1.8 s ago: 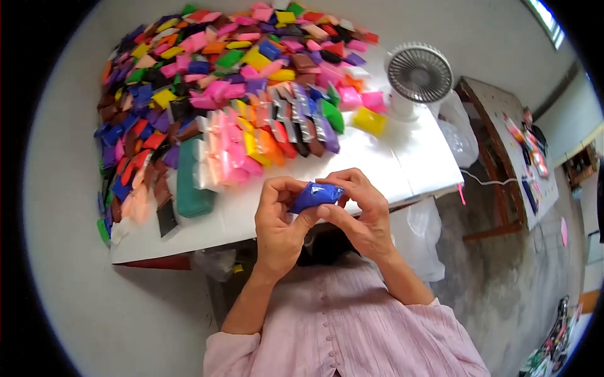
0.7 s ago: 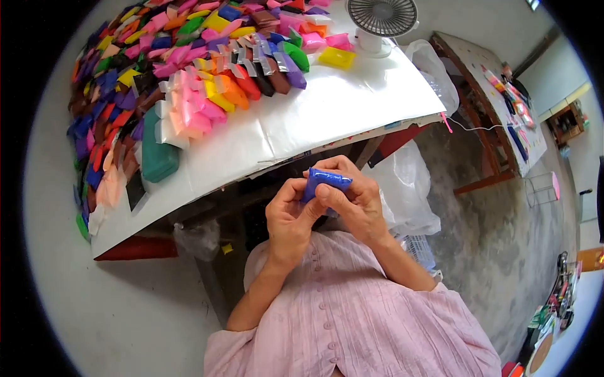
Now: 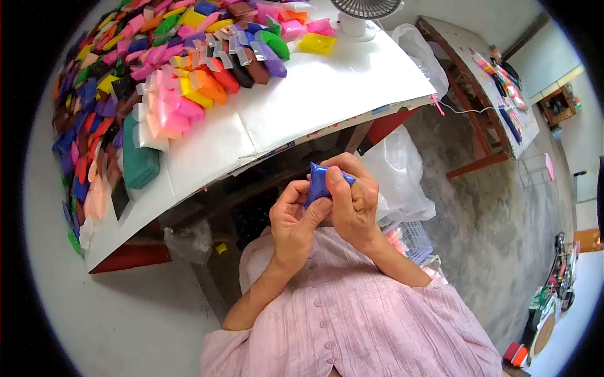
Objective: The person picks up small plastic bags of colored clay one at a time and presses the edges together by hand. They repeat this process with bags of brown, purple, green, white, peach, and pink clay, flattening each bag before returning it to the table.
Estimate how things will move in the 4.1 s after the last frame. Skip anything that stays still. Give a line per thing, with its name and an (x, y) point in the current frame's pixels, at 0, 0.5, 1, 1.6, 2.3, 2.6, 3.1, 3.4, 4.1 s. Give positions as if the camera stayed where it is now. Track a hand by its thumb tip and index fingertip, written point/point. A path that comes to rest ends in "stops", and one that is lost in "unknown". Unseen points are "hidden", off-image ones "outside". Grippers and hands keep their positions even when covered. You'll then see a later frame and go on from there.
blue clay bag: (326, 183) (317, 177) (303, 169) (300, 169) (298, 171) (303, 178) (314, 142) (303, 140) (304, 139)
left hand: (327, 201)/(323, 186) (319, 191)/(313, 183) (301, 177)/(295, 166) (300, 174)/(295, 160) (296, 169)/(293, 166) (291, 166)/(291, 156) (296, 171)/(291, 154) (288, 161)/(283, 158) (294, 163)/(289, 162)
right hand: (326, 175)/(326, 186) (310, 180)/(308, 168) (310, 175)/(312, 161) (308, 170)/(310, 163) (305, 166)/(304, 154) (311, 158)/(309, 154) (327, 117)/(325, 125) (316, 114)/(316, 122) (320, 164)/(334, 164)

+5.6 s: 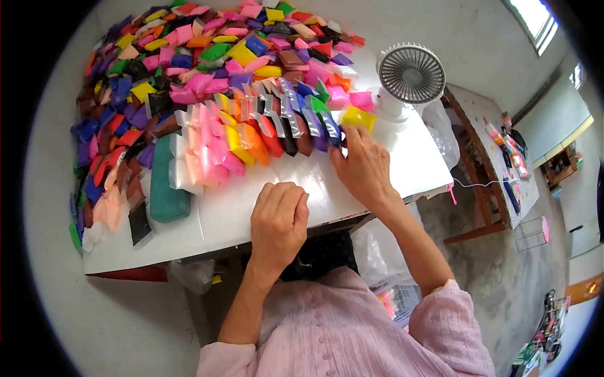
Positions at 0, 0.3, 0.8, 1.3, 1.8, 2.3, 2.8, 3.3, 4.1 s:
green clay bag: (75, 238) (75, 238) (75, 238) (75, 238) (75, 238) (71, 226) (67, 213) (132, 191) (323, 230)
left hand: (303, 199)/(301, 195) (305, 199)/(301, 195) (305, 201)/(302, 198) (252, 196)/(249, 189) (89, 169)/(87, 164) (74, 228)/(72, 231) (71, 213)/(63, 210) (142, 193)/(143, 177) (318, 242)/(311, 221)
right hand: (335, 146)/(346, 136) (335, 147)/(341, 130) (334, 144)/(340, 127) (342, 170)/(346, 169) (342, 169)/(344, 168) (341, 169)/(344, 168) (343, 168)/(345, 167) (342, 184)/(340, 179) (323, 237)/(330, 232)

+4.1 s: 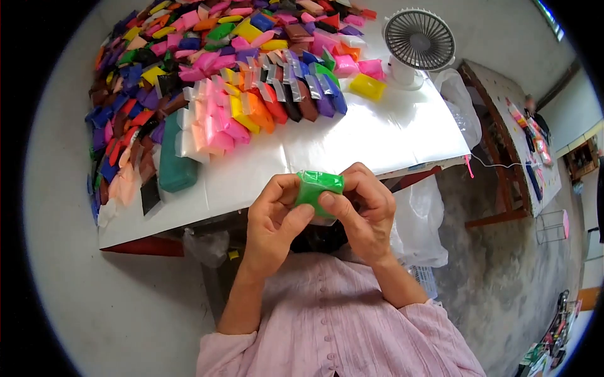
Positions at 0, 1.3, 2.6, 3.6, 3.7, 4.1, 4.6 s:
green clay bag: (319, 191) (337, 208) (337, 196) (336, 209) (338, 209) (334, 215) (344, 206)
left hand: (312, 203)/(306, 181) (332, 194)/(331, 199) (328, 204)/(328, 208) (331, 205)/(337, 205) (333, 205)/(340, 203) (302, 204)/(316, 209) (337, 217)/(338, 207)
right hand: (319, 198)/(327, 194) (342, 201)/(352, 212) (328, 216)/(330, 215) (323, 225)/(326, 219) (327, 220)/(330, 214) (348, 216)/(340, 196) (354, 209)/(356, 192)

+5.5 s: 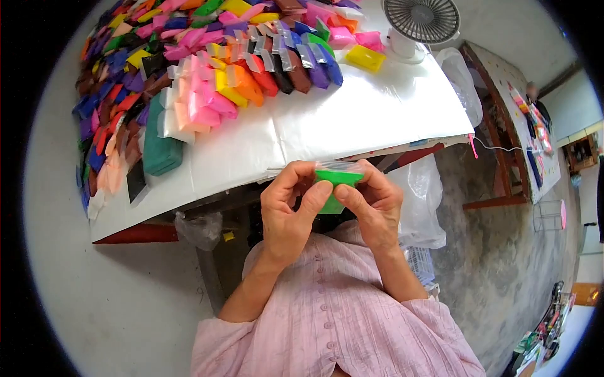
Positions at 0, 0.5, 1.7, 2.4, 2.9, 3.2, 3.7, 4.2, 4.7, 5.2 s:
green clay bag: (335, 187) (329, 193) (339, 194) (341, 192) (335, 187) (329, 171) (326, 185) (322, 190) (335, 168) (334, 167)
left hand: (324, 182)/(323, 179) (320, 182)/(315, 188) (326, 184)/(328, 182) (339, 196)/(328, 197) (333, 191)/(326, 183) (326, 190)/(318, 170) (325, 195)/(310, 164) (324, 188)/(326, 177) (316, 178)/(318, 172) (313, 189)/(311, 184)
right hand: (334, 189)/(338, 183) (321, 194)/(330, 192) (343, 181)/(335, 187) (355, 173)/(345, 190) (349, 173)/(340, 174) (341, 181)/(345, 157) (354, 175)/(348, 164) (341, 168)/(340, 148) (352, 155)/(349, 148) (347, 148)/(348, 144)

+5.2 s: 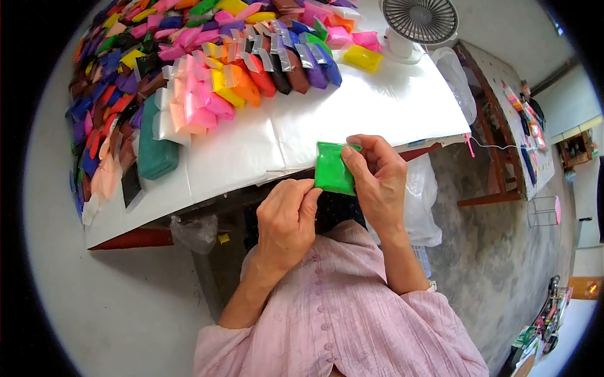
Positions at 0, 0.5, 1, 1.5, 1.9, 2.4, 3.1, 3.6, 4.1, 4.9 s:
green clay bag: (336, 169) (334, 162) (339, 163) (355, 159) (373, 110) (350, 65) (341, 62) stops
left hand: (315, 191)/(312, 186) (313, 185)/(311, 184) (322, 190)/(321, 191) (328, 183)/(330, 180) (316, 152)/(313, 141) (301, 144)/(300, 140) (305, 149)/(305, 141) (312, 159)/(312, 146) (285, 199)/(289, 185) (176, 151)/(143, 143)
right hand: (348, 149)/(349, 145) (344, 191)/(355, 188) (353, 187)/(362, 193) (368, 180)/(368, 175) (371, 136)/(382, 126) (350, 81)/(364, 81) (352, 84)/(357, 72) (359, 133)/(363, 120) (353, 151)/(363, 126) (353, 155)/(362, 129)

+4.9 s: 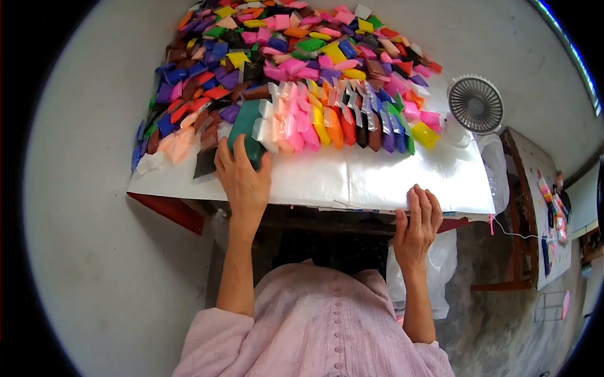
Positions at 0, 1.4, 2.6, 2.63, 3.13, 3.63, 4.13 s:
left hand: (265, 155)/(241, 135) (272, 146)/(242, 133) (256, 160)/(237, 136) (256, 160)/(237, 137) (256, 160)/(238, 137) (256, 162)/(238, 140) (255, 166)/(235, 140)
right hand: (401, 209)/(412, 191) (400, 210)/(413, 190) (274, 164)/(265, 150) stops

